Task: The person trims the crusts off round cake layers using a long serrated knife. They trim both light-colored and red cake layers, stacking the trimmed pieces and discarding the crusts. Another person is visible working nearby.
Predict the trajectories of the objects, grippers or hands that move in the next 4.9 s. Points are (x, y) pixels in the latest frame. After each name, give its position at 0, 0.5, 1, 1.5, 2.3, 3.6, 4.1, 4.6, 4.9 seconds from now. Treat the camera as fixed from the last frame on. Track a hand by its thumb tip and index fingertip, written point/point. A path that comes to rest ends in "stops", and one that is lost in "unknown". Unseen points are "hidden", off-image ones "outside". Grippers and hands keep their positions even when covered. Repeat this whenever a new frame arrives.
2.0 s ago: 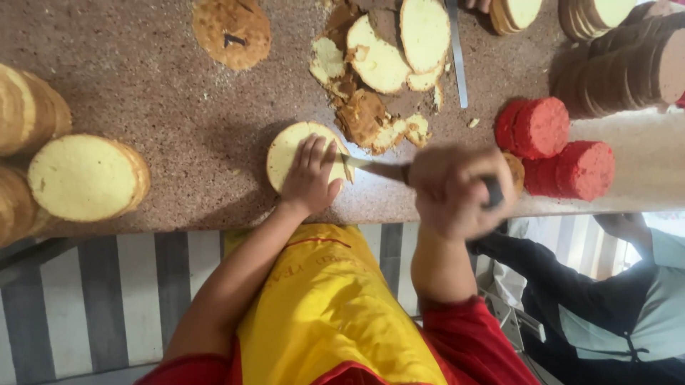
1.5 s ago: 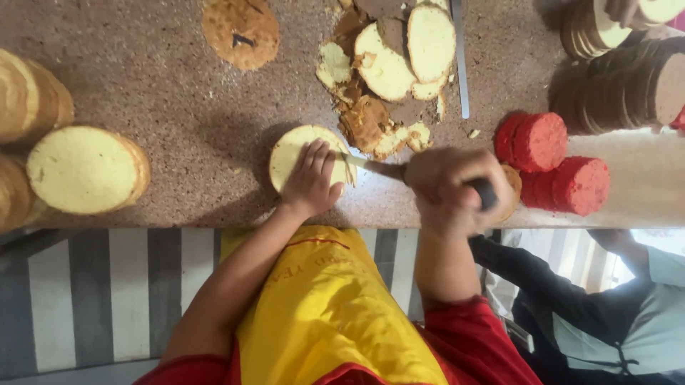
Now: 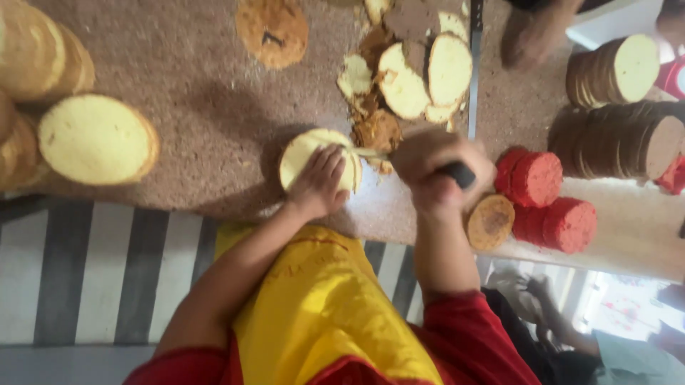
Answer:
long serrated knife with wooden handle: (385, 156) (379, 147) (365, 140) (352, 138) (307, 149) (294, 147) (284, 163) (275, 163) (268, 171)
left hand: (347, 187)/(339, 155) (349, 185)/(336, 151) (350, 187)/(340, 151) (352, 186)/(343, 150) (355, 183)/(345, 147) (360, 177)/(351, 147) (358, 174)/(350, 135) (364, 181)/(359, 138) (362, 169)/(357, 135)
right hand: (452, 191)/(422, 171) (465, 169)/(415, 141) (440, 153)/(393, 126) (429, 158)/(378, 134) (373, 203)/(343, 190) (348, 147)/(331, 139) (357, 218)/(338, 193) (334, 192)/(319, 176) (332, 235)/(326, 206)

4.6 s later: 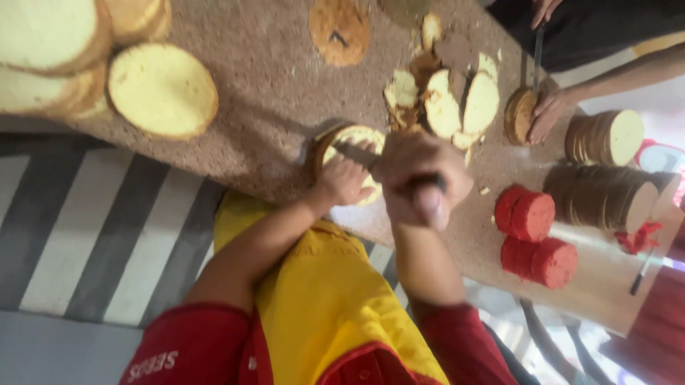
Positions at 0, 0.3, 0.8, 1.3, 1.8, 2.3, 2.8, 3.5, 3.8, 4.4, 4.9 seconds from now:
long serrated knife with wooden handle: (369, 159) (369, 166) (360, 178) (355, 181) (361, 169) (395, 157) (413, 151) (419, 159) (419, 164) (431, 167) (434, 181)
left hand: (376, 191)/(380, 150) (377, 179)/(378, 146) (380, 179)/(376, 148) (378, 181)/(377, 146) (379, 175)/(378, 145) (380, 131)/(383, 130) (379, 183)/(398, 178) (376, 182)/(395, 178) (375, 185)/(394, 181) (372, 185)/(390, 183) (368, 186)/(385, 187)
right hand: (432, 196)/(400, 179) (439, 234)/(407, 207) (420, 252)/(395, 235) (420, 270)/(393, 248) (429, 246)/(400, 228) (479, 243)/(435, 202) (471, 206)/(440, 222) (494, 226)/(457, 237) (497, 243)/(456, 248) (509, 247)/(472, 238) (509, 252)/(472, 251)

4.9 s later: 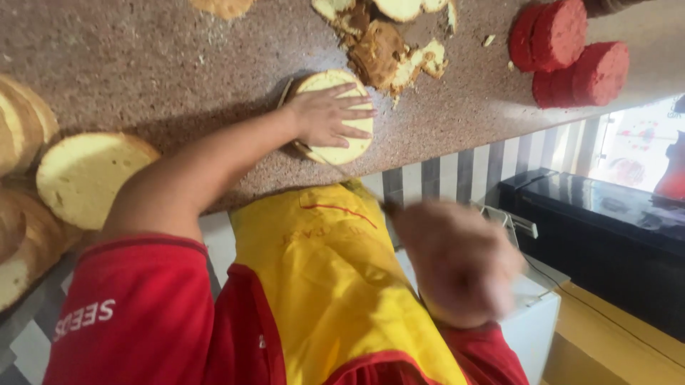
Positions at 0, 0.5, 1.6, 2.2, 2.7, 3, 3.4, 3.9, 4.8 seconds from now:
long serrated knife with wooden handle: (364, 188) (371, 189) (420, 184) (417, 175) (421, 173) (422, 168) (423, 153) (414, 158) (433, 133)
left hand: (347, 146)/(367, 135) (346, 150)/(365, 139) (341, 152)/(361, 141) (349, 143)/(362, 107) stops
right hand: (485, 262)/(444, 258) (500, 282)/(447, 272) (510, 268)/(457, 268) (527, 254)/(486, 244) (485, 235)/(497, 249) (536, 245)/(499, 243) (508, 211)/(485, 221) (534, 227)/(507, 232) (545, 212)/(493, 195)

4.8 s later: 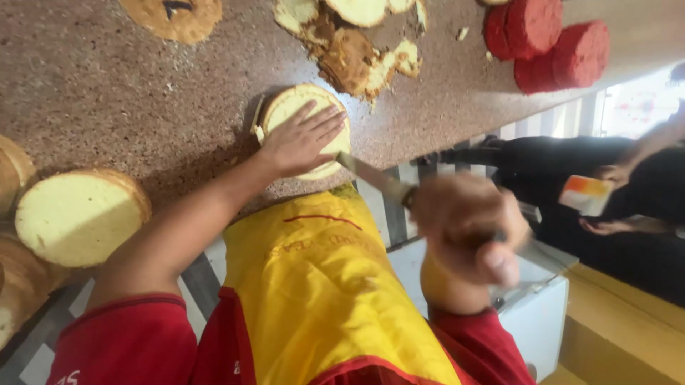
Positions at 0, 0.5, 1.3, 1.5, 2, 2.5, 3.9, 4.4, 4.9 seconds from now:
long serrated knife with wooden handle: (383, 183) (396, 173) (415, 160) (418, 161) (426, 148) (437, 144) (420, 132) stops
stack of light-colored cake layers: (305, 132) (305, 132) (305, 132) (305, 132) (305, 132) (305, 132) (266, 119) (281, 118) (284, 120)
left hand: (334, 158)/(342, 123) (329, 159)/(337, 143) (332, 158)/(344, 141) (331, 155)/(341, 141) (330, 156)/(338, 140) (329, 154)/(336, 140) (268, 169)/(248, 152) (283, 169)/(262, 147) (282, 167)/(262, 150)
right hand: (498, 249)/(454, 227) (548, 251)/(467, 209) (566, 243)/(474, 209) (573, 265)/(479, 219) (570, 229)/(477, 193) (583, 223)/(485, 191) (338, 113)/(332, 100) (317, 101)/(325, 76) (309, 113)/(324, 108)

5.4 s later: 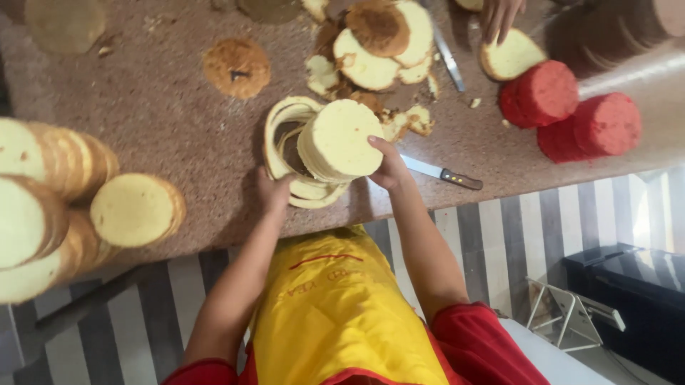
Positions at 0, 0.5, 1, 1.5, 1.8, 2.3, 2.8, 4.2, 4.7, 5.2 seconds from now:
long serrated knife with wooden handle: (426, 169) (426, 169) (426, 169) (426, 169) (426, 169) (426, 169) (426, 169) (351, 146) (331, 126) (295, 148)
stack of light-colored cake layers: (344, 140) (350, 140) (250, 171) (80, 209) (91, 206) (103, 186) stops
bunch of ring-shaped crust trimmings: (291, 152) (291, 152) (291, 152) (291, 152) (291, 152) (291, 152) (307, 85) (248, 52) (276, 51) (276, 51)
left hand: (294, 174)/(278, 163) (295, 132)/(298, 124) (238, 169)/(251, 154) (82, 205)/(84, 188) (97, 204)/(84, 193) (242, 201)/(240, 198) (270, 118)/(268, 119) (216, 204)/(212, 198) (277, 120)/(244, 100) (243, 42)/(204, 29)
right hand: (366, 141)/(351, 133) (376, 146)/(361, 135) (287, 152)/(287, 123) (267, 177)/(265, 157) (316, 181)/(313, 169) (345, 183)/(342, 188) (408, 171)/(417, 148) (334, 160)/(335, 157) (347, 175)/(346, 169) (324, 205)/(323, 195)

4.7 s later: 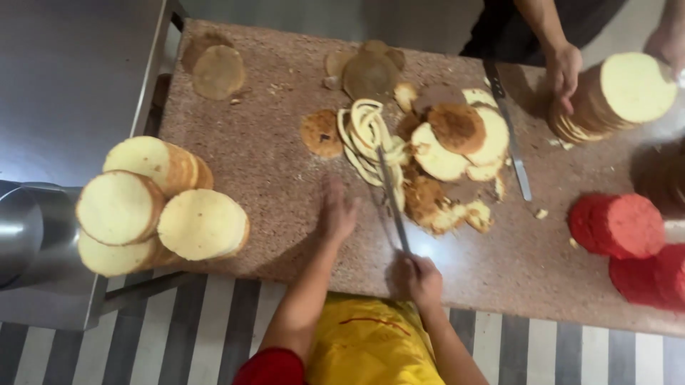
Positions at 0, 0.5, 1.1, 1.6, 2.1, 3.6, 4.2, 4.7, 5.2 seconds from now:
long serrated knife with wooden handle: (398, 219) (363, 233) (393, 240) (573, 360) (627, 364) (593, 323) (571, 291) (548, 309) (535, 334)
bunch of ring-shaped crust trimmings: (371, 144) (371, 144) (381, 151) (393, 153) stops
red cake layer: (627, 226) (627, 226) (627, 226) (627, 226) outside (561, 273) (564, 272) (559, 273) (559, 269)
thin brown crust disc with dark mark: (322, 133) (322, 133) (352, 154) (361, 152) stops
left hand: (358, 198)/(336, 176) (348, 132)/(323, 119) (352, 116)/(342, 107) (575, 207)/(556, 193) (633, 252)/(600, 213) (539, 266)/(531, 239) (532, 250)/(509, 224) (531, 264)/(527, 236) (533, 265)/(530, 239)
right hand: (409, 261)/(409, 255) (380, 282)/(382, 273) (405, 277)/(403, 260) outside/(550, 384) outside (579, 359)/(570, 348) (546, 299)/(536, 290) (534, 332)/(531, 328) (520, 358)/(514, 353)

